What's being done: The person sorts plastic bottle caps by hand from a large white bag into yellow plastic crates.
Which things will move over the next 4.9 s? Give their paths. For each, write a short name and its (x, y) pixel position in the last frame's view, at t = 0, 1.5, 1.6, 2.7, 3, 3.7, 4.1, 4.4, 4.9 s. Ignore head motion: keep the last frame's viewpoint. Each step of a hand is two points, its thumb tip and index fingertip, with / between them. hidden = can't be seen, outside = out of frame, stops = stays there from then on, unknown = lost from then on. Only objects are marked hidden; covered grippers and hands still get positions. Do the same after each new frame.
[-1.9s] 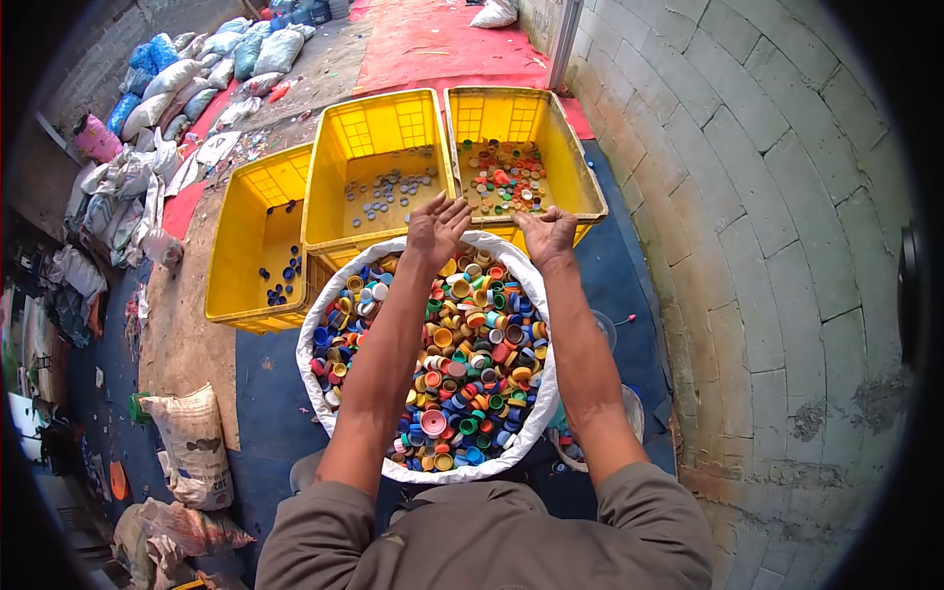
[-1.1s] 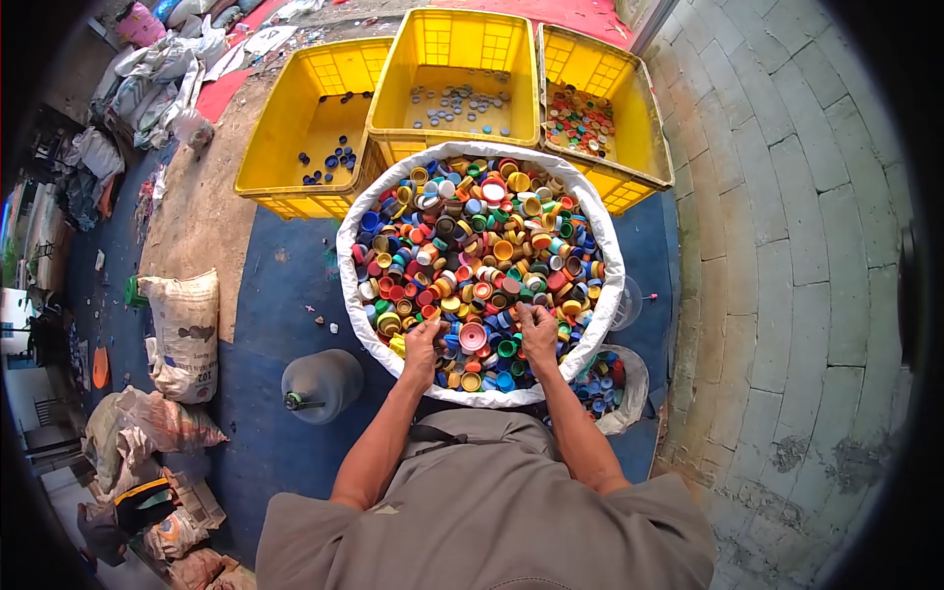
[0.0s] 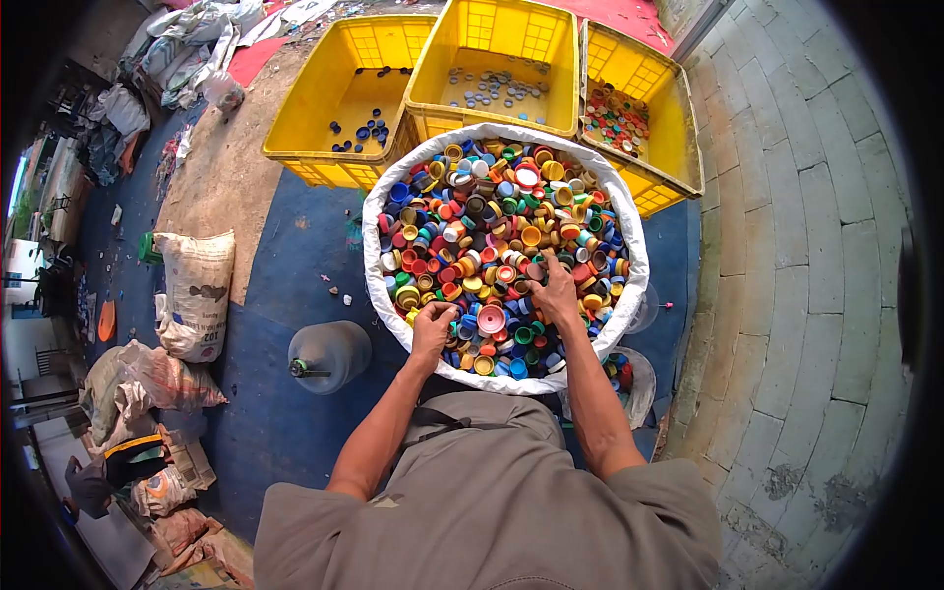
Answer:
handful of gold and brown caps: hidden hidden hidden (456, 302) (479, 254) (542, 219) (555, 221) (568, 225) (635, 111)
handful of brown and gold caps: (537, 274) (525, 327) (524, 324) (557, 265) (565, 250) (573, 310) (591, 307) (613, 264) hidden
left hand: (454, 307)/(455, 309) (419, 222)/(396, 200) (418, 223)/(396, 201) (458, 277)/(460, 283) (504, 248)/(497, 252) (548, 217)/(541, 212) (560, 214)/(561, 214) (569, 203)/(580, 209) (615, 71)/(615, 104)
right hand: (529, 282)/(544, 252) (533, 301)/(530, 313) (529, 298)/(527, 311) (546, 234)/(561, 210) (549, 244)/(572, 232) (573, 310)/(585, 297) (605, 294)/(598, 278) (626, 262)/(620, 246) (681, 160)/(655, 147)

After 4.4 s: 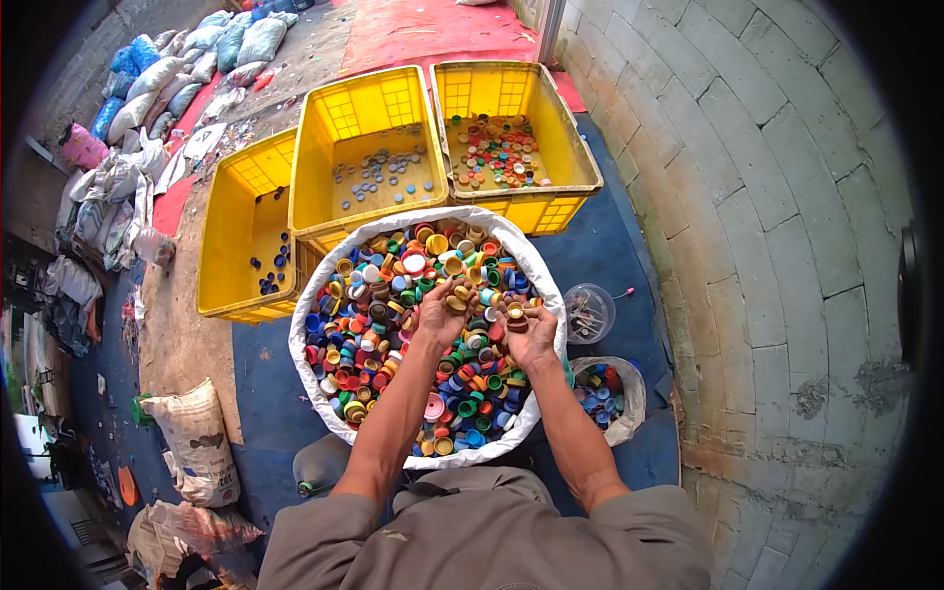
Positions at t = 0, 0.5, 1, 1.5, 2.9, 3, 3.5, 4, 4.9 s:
handful of gold and brown caps: (457, 299) (478, 156) hidden hidden hidden hidden hidden hidden hidden
handful of orange-gold caps: hidden hidden hidden hidden hidden (379, 395) (379, 388) (378, 381) (364, 434)
handful of orange and yellow caps: hidden hidden hidden hidden (443, 329) (452, 336) (465, 381) (453, 377) (402, 357)
left hand: (449, 278)/(463, 279) (434, 133)/(462, 155) (383, 343)/(397, 340) (409, 406)/(411, 406) (396, 402)/(387, 399) (394, 392)/(377, 385) (400, 372)/(377, 357) (392, 376)/(375, 369) (350, 423)/(360, 412)
right hand: (526, 309)/(516, 295) (544, 179)/(520, 175) (510, 353)/(514, 342) (458, 371)/(465, 369) (432, 338)/(443, 310) (435, 341)/(452, 315) (473, 371)/(459, 357) (443, 361)/(445, 362) (374, 352)/(378, 345)

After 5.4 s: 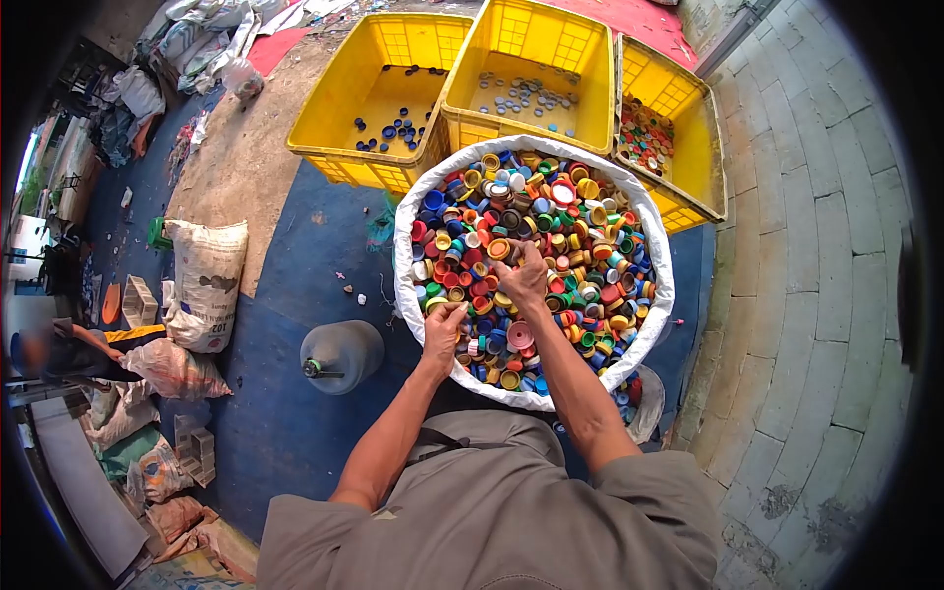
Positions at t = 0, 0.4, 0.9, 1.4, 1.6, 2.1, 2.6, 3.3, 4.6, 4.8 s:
handful of orange-gold caps: (484, 324) (517, 312) (516, 324) (499, 287) (490, 294) (504, 301) (546, 297) (682, 150) hidden hidden
handful of orange and yellow caps: (506, 252) (545, 305) (579, 315) (589, 324) (588, 327) (582, 335) (601, 321) (707, 175) hidden hidden
left hand: (465, 305)/(465, 307) (528, 292)/(536, 301) (529, 291)/(539, 300) (502, 273)/(498, 265) (506, 307)/(489, 286) (516, 306)/(496, 287) (544, 276)/(566, 273) (662, 109)/(665, 142) (471, 315)/(474, 317) (465, 314)/(468, 317)
right hand: (494, 263)/(513, 250) (527, 309)/(540, 284) (589, 304)/(576, 291) (605, 313)/(588, 301) (606, 315)/(587, 302) (600, 325)/(582, 310) (617, 331)/(604, 300) (714, 200)/(708, 176) (554, 338)/(557, 329) (540, 351)/(538, 330)

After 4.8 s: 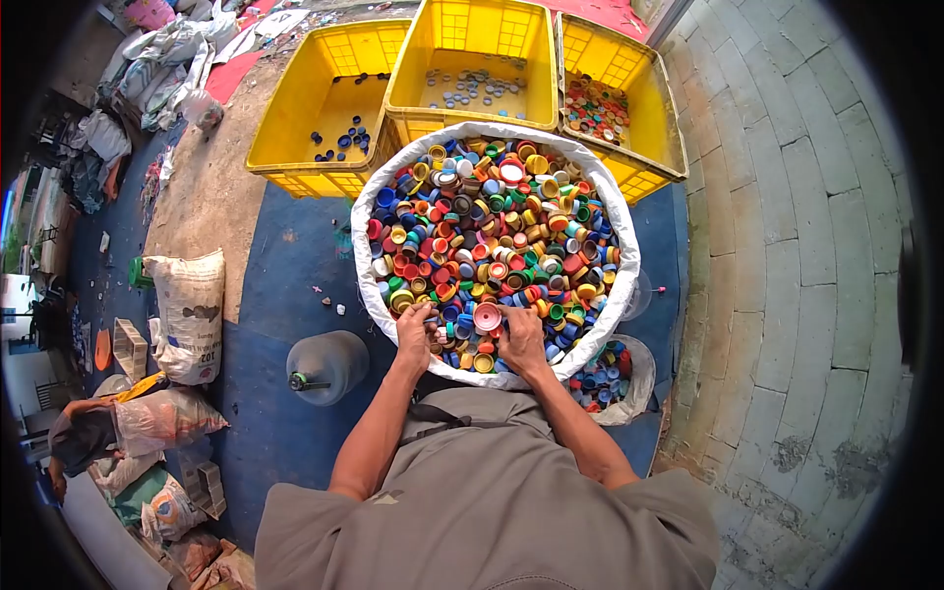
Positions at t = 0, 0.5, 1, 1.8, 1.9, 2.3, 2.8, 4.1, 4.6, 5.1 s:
large pink cap with spout: (487, 317) (481, 317) (504, 297) (526, 313) (531, 317) (541, 280) (507, 174) (570, 277) (594, 333) (580, 328)
large red lid with white liner: (512, 171) (512, 171) (512, 171) (512, 171) (512, 171) (512, 171) (515, 160) (557, 248) (592, 299) (574, 297)
large yellow-green cap: (401, 301) (401, 301) (414, 289) (441, 265) (439, 258) (434, 303) (440, 328) hidden hidden hidden
left hand: (426, 301)/(430, 305) (410, 319)/(398, 309) (416, 295)/(388, 289) (434, 270)/(429, 250) (431, 266)/(429, 245) (422, 289)/(430, 278) (435, 302)/(437, 301) (499, 311)/(490, 307) (521, 310)/(500, 300) (508, 303)/(491, 286)
right hand: (506, 329)/(500, 308) (484, 332)/(480, 309) (502, 300)/(514, 284) (548, 293)/(525, 291) (547, 288)/(532, 296) (536, 251)/(536, 249) (511, 179)/(510, 166) (571, 252)/(570, 234) (610, 311)/(606, 291) (591, 306)/(587, 286)

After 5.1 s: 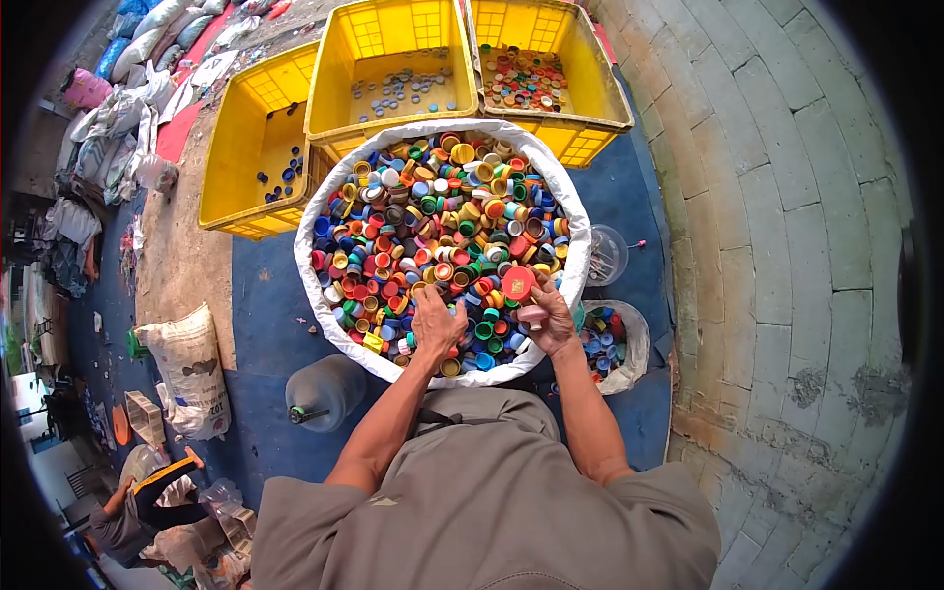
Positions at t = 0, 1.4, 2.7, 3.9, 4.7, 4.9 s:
large pink cap with spout: (533, 314) (526, 320) (562, 148) hidden hidden hidden
large red lid with white liner: (518, 283) (513, 289) (567, 125) hidden hidden hidden
left hand: (457, 303)/(436, 289) (475, 281)/(460, 278) (493, 98)/(524, 107) (408, 294)/(412, 293) (400, 326)/(396, 322) (414, 330)/(403, 319)
right hand: (534, 290)/(529, 269) (529, 294)/(522, 274) (583, 130)/(562, 122) (500, 287)/(508, 281) (471, 305)/(473, 293) (470, 320)/(466, 303)

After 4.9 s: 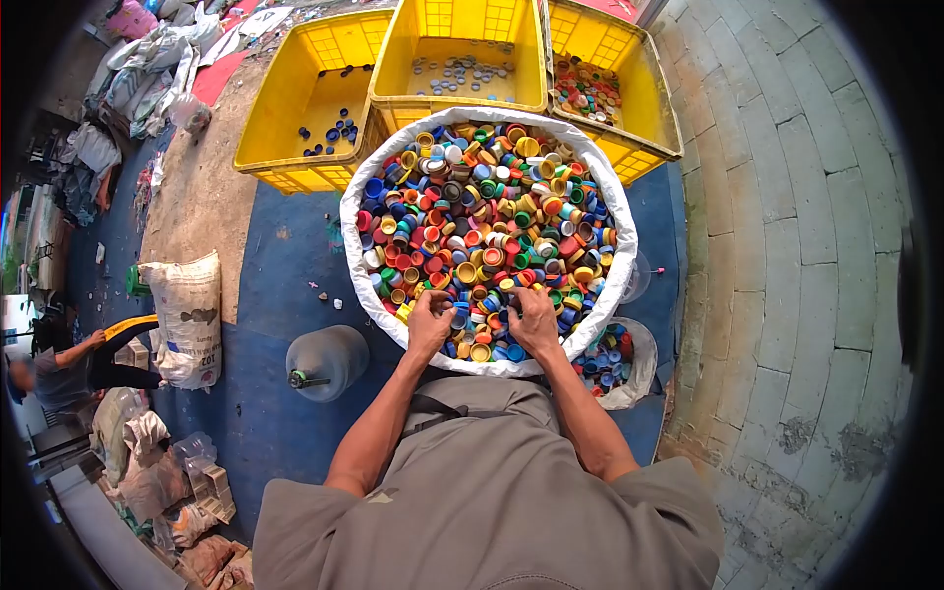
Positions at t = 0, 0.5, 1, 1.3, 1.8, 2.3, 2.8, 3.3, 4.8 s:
handful of light blue caps: hidden hidden hidden (450, 293) (440, 298) (433, 320) (439, 320) hidden (424, 248)
small bunch of light blue caps: hidden hidden hidden hidden hidden hidden hidden (536, 256) (482, 169)
left hand: (455, 310)/(445, 296) (458, 309)/(453, 288) (465, 304)/(459, 291) (457, 289)/(458, 283) (433, 268)/(441, 276) (433, 294)/(438, 297) (440, 292)/(446, 297) (459, 266)/(453, 267) (416, 236)/(430, 225)
right hand: (514, 308)/(514, 291) (516, 325)/(517, 307) (517, 317)/(519, 300) (524, 310)/(528, 295) (534, 287)/(538, 274) (539, 255)/(548, 234) (536, 255)/(545, 236) (544, 251)/(544, 240) (484, 173)/(483, 151)

